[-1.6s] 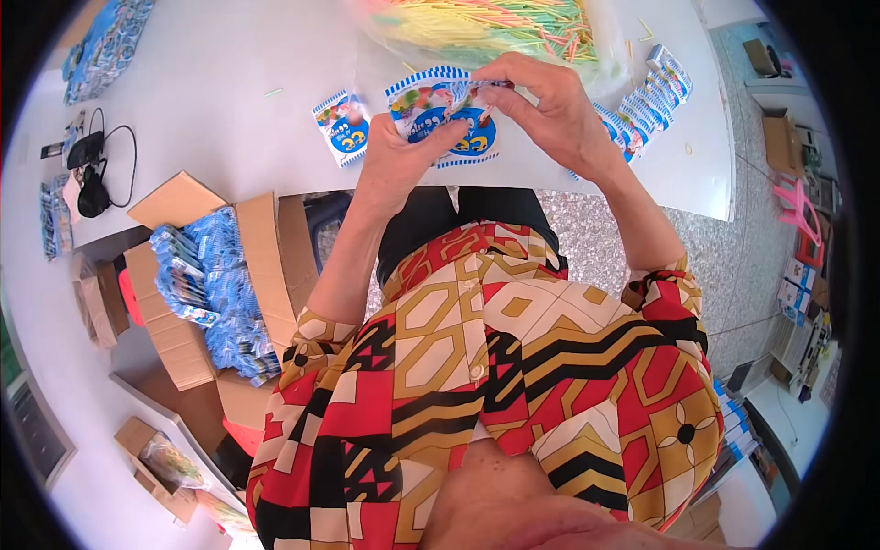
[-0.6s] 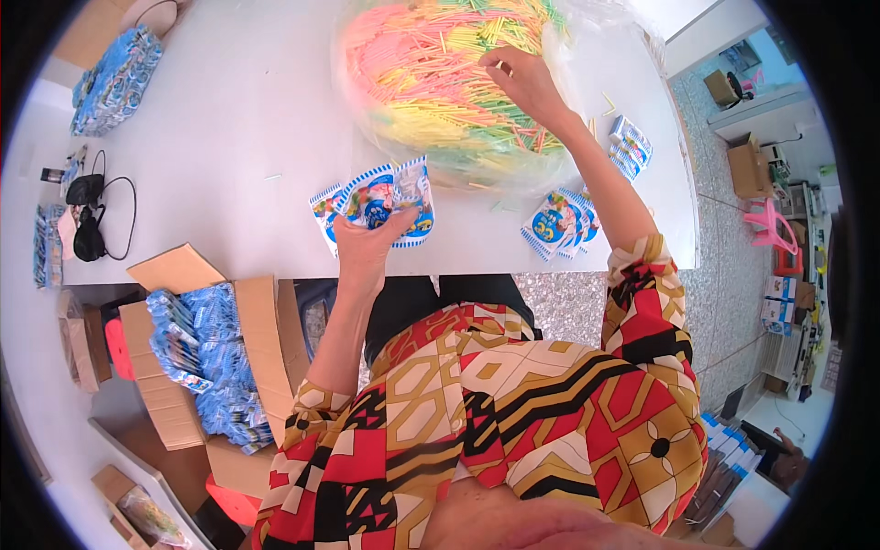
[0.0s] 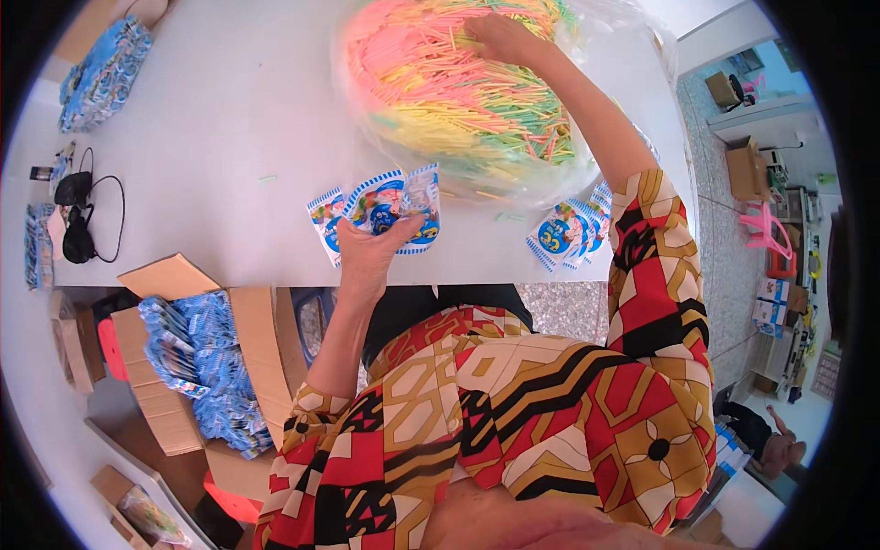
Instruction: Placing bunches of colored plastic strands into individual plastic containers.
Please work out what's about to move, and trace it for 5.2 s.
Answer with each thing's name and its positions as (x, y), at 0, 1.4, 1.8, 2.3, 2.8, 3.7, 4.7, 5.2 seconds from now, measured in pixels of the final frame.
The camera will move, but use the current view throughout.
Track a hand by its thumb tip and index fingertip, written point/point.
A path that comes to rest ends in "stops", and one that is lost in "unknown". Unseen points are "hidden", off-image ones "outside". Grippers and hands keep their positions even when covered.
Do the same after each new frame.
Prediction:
blue and white printed packet: (422, 206) (435, 211) (452, 219) (455, 232) (465, 238) (472, 242) (547, 238) (558, 246)
blue and white printed packet: hidden hidden hidden hidden hidden hidden (426, 206) (451, 213)
blue and white printed packet: (374, 205) (383, 202) (397, 200) (391, 204) (411, 213) (409, 207) (409, 203) (435, 205)
bunch of yellow plastic strands: hidden hidden (498, 144) (492, 171) (483, 170) (483, 182) (557, 184) hidden
left hand: (419, 218)/(406, 194) (427, 220)/(415, 198) (444, 216)/(435, 193) (447, 218)/(435, 191) (454, 224)/(446, 205) (457, 223)/(450, 196) (444, 208)/(450, 202) (459, 211)/(462, 204)
right hand: (476, 49)/(477, 35) (501, 34)/(501, 31) (508, 159)/(494, 148) (494, 199)/(482, 183) (476, 190)/(467, 171) (491, 212)/(452, 172) (569, 214)/(563, 204) (573, 241)/(572, 233)

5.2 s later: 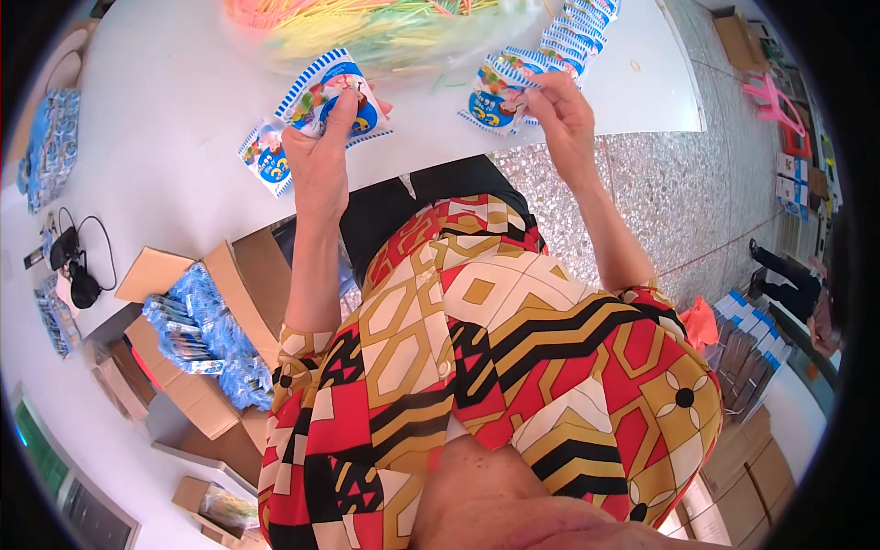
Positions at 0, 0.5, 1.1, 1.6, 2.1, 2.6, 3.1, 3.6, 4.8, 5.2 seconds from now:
blue and white printed packet: (498, 96) (508, 95) (473, 104) stops
blue and white printed packet: (344, 96) (354, 95) (389, 103) (396, 108) (393, 111) (373, 123) (344, 101) (345, 102) (362, 88) (368, 98)
blue and white printed packet: (322, 96) (331, 95) (350, 109) (342, 118) (338, 121) (336, 126) (298, 126) (299, 126) (310, 111) (318, 113)
left hand: (348, 90)/(356, 84) (356, 90)/(368, 83) (391, 102)/(382, 85) (396, 115)/(393, 100) (378, 123)/(369, 104) (378, 127)/(367, 111) (342, 118)/(323, 98) (343, 117)/(327, 96) (353, 107)/(343, 92) (359, 106)/(350, 89)
right hand: (527, 93)/(523, 84) (535, 89)/(536, 81) (459, 80)/(457, 42) (410, 88)/(409, 75) (405, 87)/(384, 57) (390, 118)/(384, 103) outside outside outside (324, 36)/(320, 28)

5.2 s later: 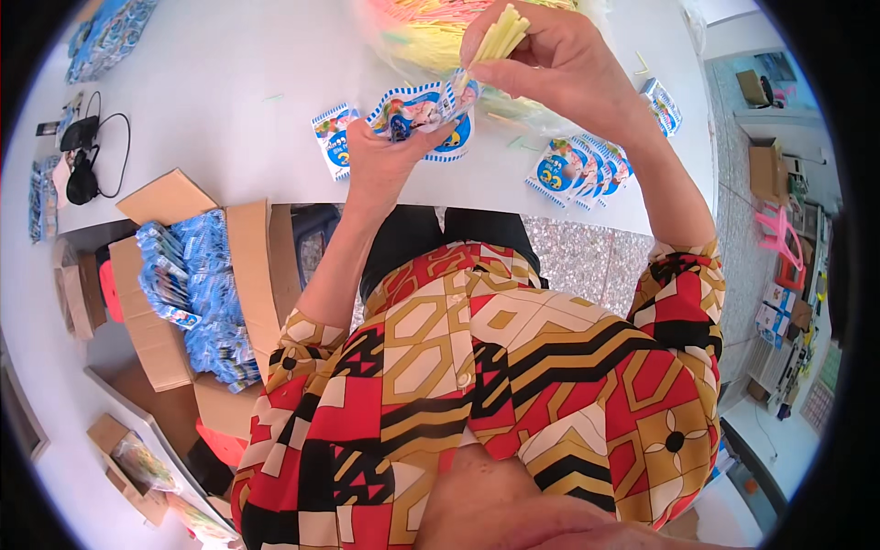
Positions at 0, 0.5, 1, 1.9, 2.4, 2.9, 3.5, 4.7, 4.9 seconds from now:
blue and white printed packet: (455, 121) (455, 128) (453, 125) (550, 165) (568, 161) (578, 161) (575, 145) (574, 132) (574, 132)
blue and white printed packet: (406, 114) (411, 113) (399, 113) (426, 124) (526, 165) (536, 158) (533, 127) (501, 121) (499, 118)
bunch of yellow plastic strands: (498, 40) (479, 61) (462, 75) hidden hidden hidden hidden hidden hidden
left hand: (445, 125)/(442, 106) (449, 125)/(443, 107) (449, 127)/(440, 100) (456, 132)/(450, 130) (532, 183)/(517, 146) (536, 170)/(535, 138) (540, 138)/(528, 124) (500, 138)/(501, 130) (497, 139)/(493, 138)
right hand: (482, 57)/(479, 48) (480, 96)/(471, 70) (508, 42)/(481, 37) (565, 161)/(561, 155) (567, 160)/(573, 152) (554, 183)/(570, 159) (568, 169)/(584, 146) (536, 108)/(534, 79) (534, 111)/(535, 72)

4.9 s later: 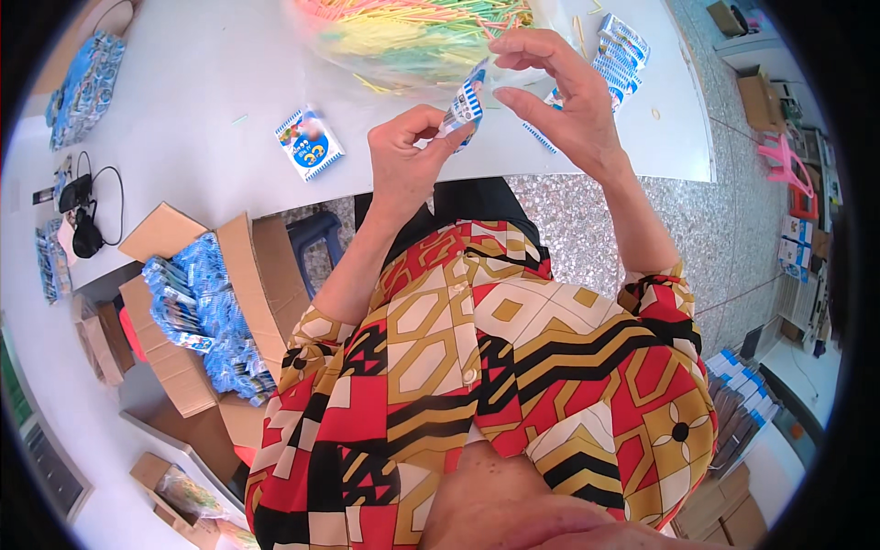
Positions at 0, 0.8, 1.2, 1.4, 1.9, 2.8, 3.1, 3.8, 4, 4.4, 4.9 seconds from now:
blue and white printed packet: (466, 107) (474, 118) (459, 112) (462, 112) (454, 104) (425, 129) (422, 112) (431, 116) (429, 117) (420, 110) (423, 96)
left hand: (466, 130)/(463, 129) (471, 134)/(469, 129) (463, 132)/(452, 139) (465, 130)/(455, 132) (456, 124)/(443, 129) (432, 127)/(428, 121) (429, 125)/(423, 99) (435, 132)/(432, 102) (434, 135)/(431, 105) (424, 130)/(418, 99) (423, 117)/(417, 103)
right hand: (502, 95)/(496, 53) (487, 102)/(486, 87) (490, 113)/(482, 74) (482, 110)/(471, 76) (485, 104)/(484, 80) (448, 117)/(435, 110) outside outside outside outside outside

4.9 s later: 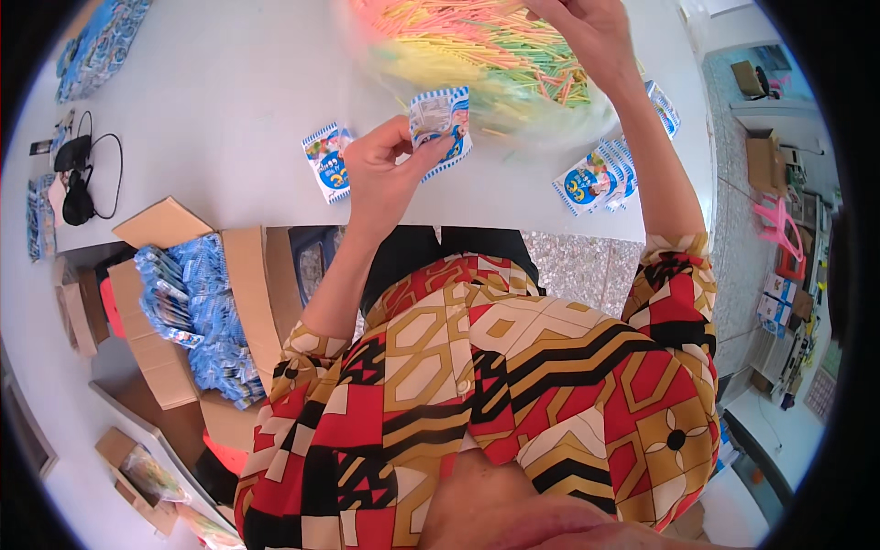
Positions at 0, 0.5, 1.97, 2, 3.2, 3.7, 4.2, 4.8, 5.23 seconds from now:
blue and white printed packet: (441, 129) (449, 135) (459, 124) (462, 122) (548, 168) stops
stack of blue and white packets: (330, 162) (330, 162) (330, 162) (330, 162) (330, 162) (330, 162) (326, 156) (365, 152) (410, 159)
bunch of yellow plastic strands: (512, 5) (495, 127) (475, 79) (476, 78) hidden hidden hidden hidden hidden
left hand: (445, 141)/(441, 129) (458, 147)/(450, 146) (457, 138)/(462, 122) (456, 136)/(462, 122) (342, 157)/(326, 148) (329, 168)/(303, 165) (328, 164)/(304, 158) (363, 160)/(345, 149) (414, 149)/(425, 134)
right hand: outside (485, 124)/(477, 115) (491, 105)/(470, 81) (494, 106)/(475, 84) (598, 178)/(598, 167) (521, 165)/(514, 152) (417, 194)/(403, 190) (394, 130)/(386, 124) (413, 135)/(406, 124)

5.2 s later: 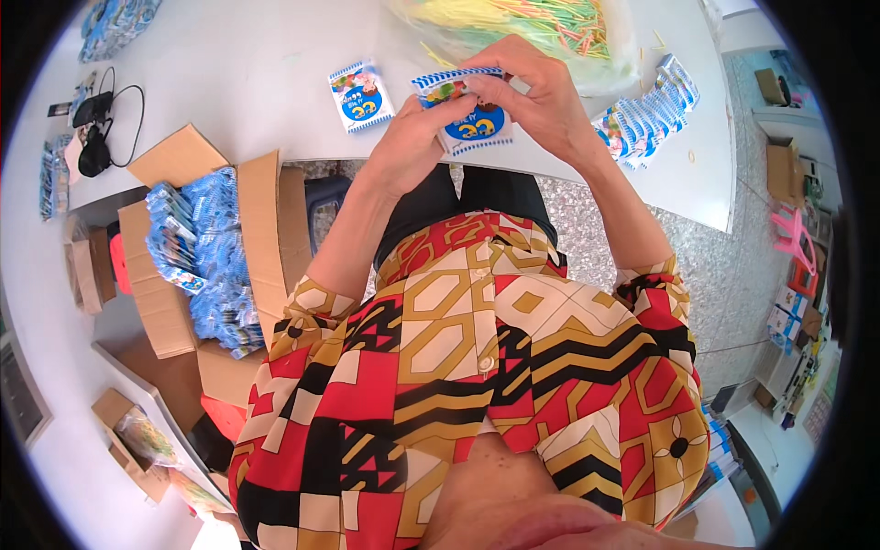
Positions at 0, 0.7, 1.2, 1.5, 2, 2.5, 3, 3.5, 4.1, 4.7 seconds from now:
stack of blue and white packets: (467, 110) (458, 102) (444, 99) (444, 103) (451, 108) (436, 102) (433, 100) (447, 88) stops
left hand: (471, 100)/(483, 86) (470, 92)/(488, 90) (462, 99)/(459, 82) (459, 104)/(450, 79) (472, 113)/(460, 87) (458, 113)/(439, 82) (455, 110)/(431, 88) (465, 100)/(437, 75) (468, 103)/(436, 75) (473, 107)/(450, 79)
right hand: (472, 85)/(464, 72) (487, 71)/(488, 69) (472, 78)/(471, 74) (474, 77)/(467, 69) (475, 83)/(469, 73) (481, 80)/(476, 46) (482, 118)/(483, 105) outside outside outside

